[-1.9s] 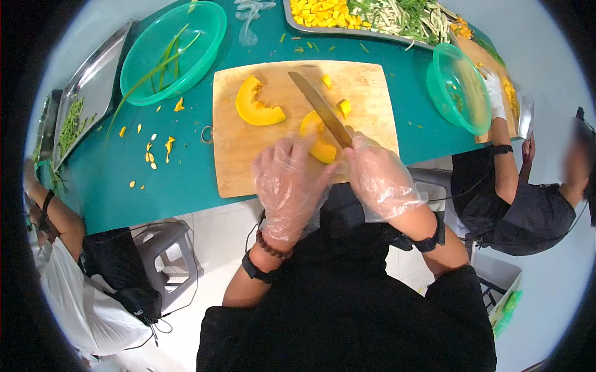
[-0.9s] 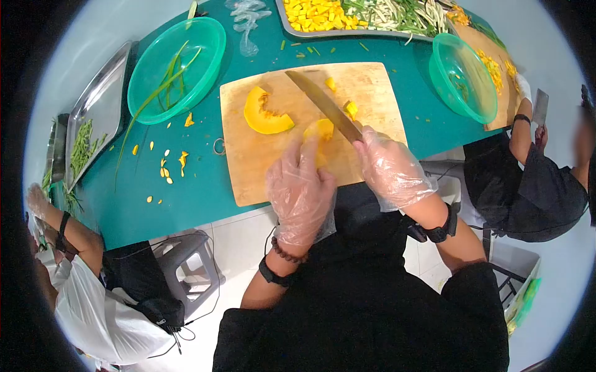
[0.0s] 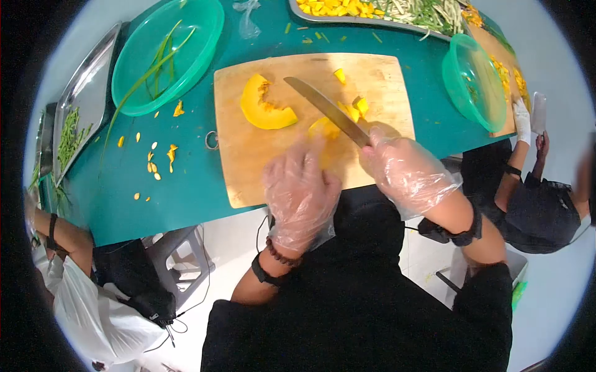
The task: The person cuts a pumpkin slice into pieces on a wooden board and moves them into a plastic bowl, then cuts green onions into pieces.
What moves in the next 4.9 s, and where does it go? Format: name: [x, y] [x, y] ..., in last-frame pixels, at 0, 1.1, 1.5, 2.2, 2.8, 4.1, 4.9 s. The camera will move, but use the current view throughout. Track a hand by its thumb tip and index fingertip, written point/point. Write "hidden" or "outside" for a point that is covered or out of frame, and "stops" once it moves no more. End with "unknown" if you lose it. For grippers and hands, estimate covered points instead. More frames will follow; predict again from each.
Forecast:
knife with green handle: [333, 115] [332, 121] [329, 123] [329, 106] [318, 112] [329, 122] [321, 119]
left hand: [318, 173]/[315, 137] [333, 166]/[317, 144] [334, 166]/[318, 143] [309, 160]/[306, 135] [306, 161]/[306, 139] [316, 157]/[310, 144] [311, 161]/[316, 144]
right hand: [367, 154]/[374, 149] [359, 160]/[368, 157] [357, 166]/[362, 159] [352, 150]/[363, 142] [346, 153]/[357, 150] [353, 161]/[364, 160] [353, 154]/[364, 148]

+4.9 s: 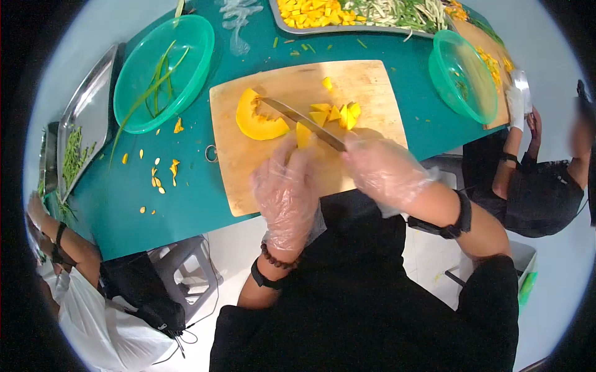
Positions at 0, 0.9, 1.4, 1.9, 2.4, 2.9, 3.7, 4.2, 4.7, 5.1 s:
knife with green handle: [312, 126] [322, 130] [316, 127] [325, 120] [345, 146] [347, 154] [351, 156] [322, 131] [355, 152] [345, 168]
left hand: [304, 167]/[308, 151] [308, 161]/[300, 151] [306, 159]/[302, 152] [299, 161]/[292, 140] [298, 161]/[293, 138] [300, 161]/[295, 139] [307, 164]/[297, 148] [306, 163]/[299, 155] [311, 164]/[293, 148] [302, 160]/[290, 143]
right hand: [344, 158]/[355, 152] [352, 163]/[365, 162] [346, 159]/[357, 153] [350, 159]/[361, 157] [367, 181]/[375, 176] [365, 190]/[380, 194] [365, 194]/[381, 194] [346, 165]/[357, 161] [371, 208]/[375, 171] [365, 228]/[363, 185]

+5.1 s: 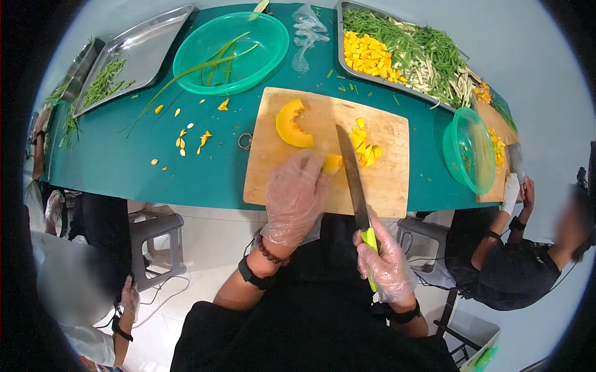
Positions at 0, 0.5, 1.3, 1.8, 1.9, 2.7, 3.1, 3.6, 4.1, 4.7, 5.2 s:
knife with green handle: [356, 193] [350, 194] [352, 196] [350, 189] [349, 187] [354, 183] [351, 190] [357, 187] [348, 192] [344, 187] [349, 175]
left hand: [324, 175]/[320, 157] [320, 173]/[320, 160] [325, 173]/[322, 156] [325, 173]/[322, 157] [325, 173]/[322, 157] [324, 175]/[318, 162] [325, 174]/[318, 156] [326, 176]/[325, 155] [314, 182]/[323, 161] [317, 187]/[331, 168] [319, 186]/[329, 169]
right hand: [358, 249]/[365, 212] [363, 239]/[359, 211] [366, 238]/[363, 215] [359, 234]/[358, 208] [357, 231]/[357, 207] [364, 216]/[359, 194] [365, 228]/[359, 207] [369, 228]/[365, 204] [361, 230]/[358, 207] [352, 230]/[351, 207] [365, 199]/[362, 211]

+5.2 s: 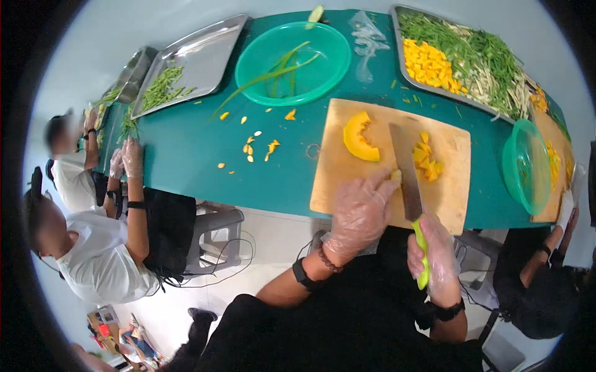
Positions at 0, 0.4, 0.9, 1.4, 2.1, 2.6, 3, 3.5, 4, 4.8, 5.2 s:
knife with green handle: [411, 191] [425, 204] [426, 207] [425, 209] [430, 178] [415, 192] [415, 191] [413, 191] [420, 179] [459, 204] [455, 208]
pumpkin slice: [396, 176] [397, 175] [397, 175] [394, 179] [394, 181] [392, 183] [393, 183] [394, 182] [393, 183] [408, 176] hidden
left hand: [382, 199]/[393, 183] [382, 201]/[395, 178] [382, 201]/[394, 177] [380, 201]/[389, 174] [386, 214]/[401, 189] [376, 223]/[385, 201] [378, 222]/[390, 197] [380, 221]/[391, 196] [379, 219]/[391, 197] [389, 215]/[407, 190] [424, 256]/[446, 249]
right hand: [424, 216]/[420, 227] [408, 250]/[419, 223] [415, 244]/[425, 221] [418, 245]/[420, 238] [431, 220]/[437, 214] [427, 230]/[431, 219] [427, 232]/[435, 222] [423, 229]/[432, 219] [421, 216]/[429, 214] [448, 255]/[463, 216] [445, 253]/[460, 227]

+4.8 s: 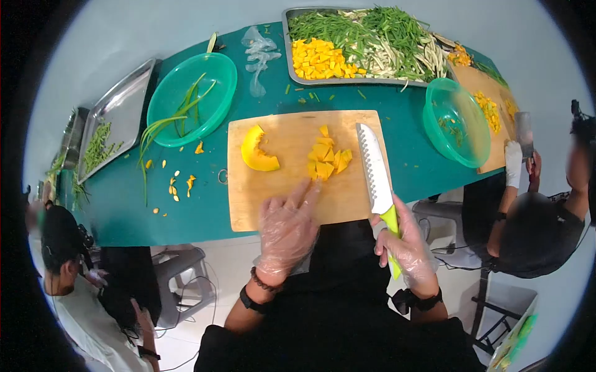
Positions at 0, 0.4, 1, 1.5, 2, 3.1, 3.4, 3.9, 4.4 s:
knife with green handle: [378, 184] [379, 189] [373, 192] [372, 192] [373, 193] [318, 226] [319, 228] [325, 235] [320, 234]
left hand: [306, 216]/[315, 188] [332, 249]/[345, 238] [298, 231]/[311, 217] [326, 154]/[311, 144] [293, 167]/[286, 157] [285, 212]/[282, 204] [284, 210]/[281, 203] [290, 188]/[268, 175] [292, 178]/[276, 184]
right hand: [382, 238]/[388, 194] [383, 235]/[391, 205] [377, 238]/[387, 210] [377, 240]/[388, 209] [376, 240]/[386, 209] [343, 280]/[338, 248] [342, 282]/[339, 251] [338, 282]/[338, 250] [336, 285]/[332, 252]

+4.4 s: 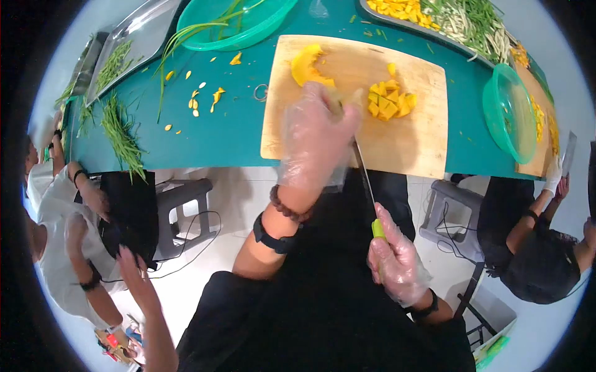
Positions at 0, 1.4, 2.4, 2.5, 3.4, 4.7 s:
knife with green handle: [366, 181] [365, 183] [368, 185] [367, 184] [449, 118] [417, 165]
pile of pumpkin chunks: [390, 99] [390, 99] [390, 99] [390, 99] [390, 99] [401, 112]
left hand: [350, 107]/[328, 110] [349, 103]/[318, 84] [345, 98]/[316, 83] [343, 97]/[315, 84] [310, 119]/[308, 106] [414, 132]/[407, 83]
right hand: [373, 245]/[373, 206] [373, 238]/[371, 204] [376, 232]/[372, 201] [374, 232]/[370, 200] [453, 185]/[452, 150] [431, 193]/[426, 166]

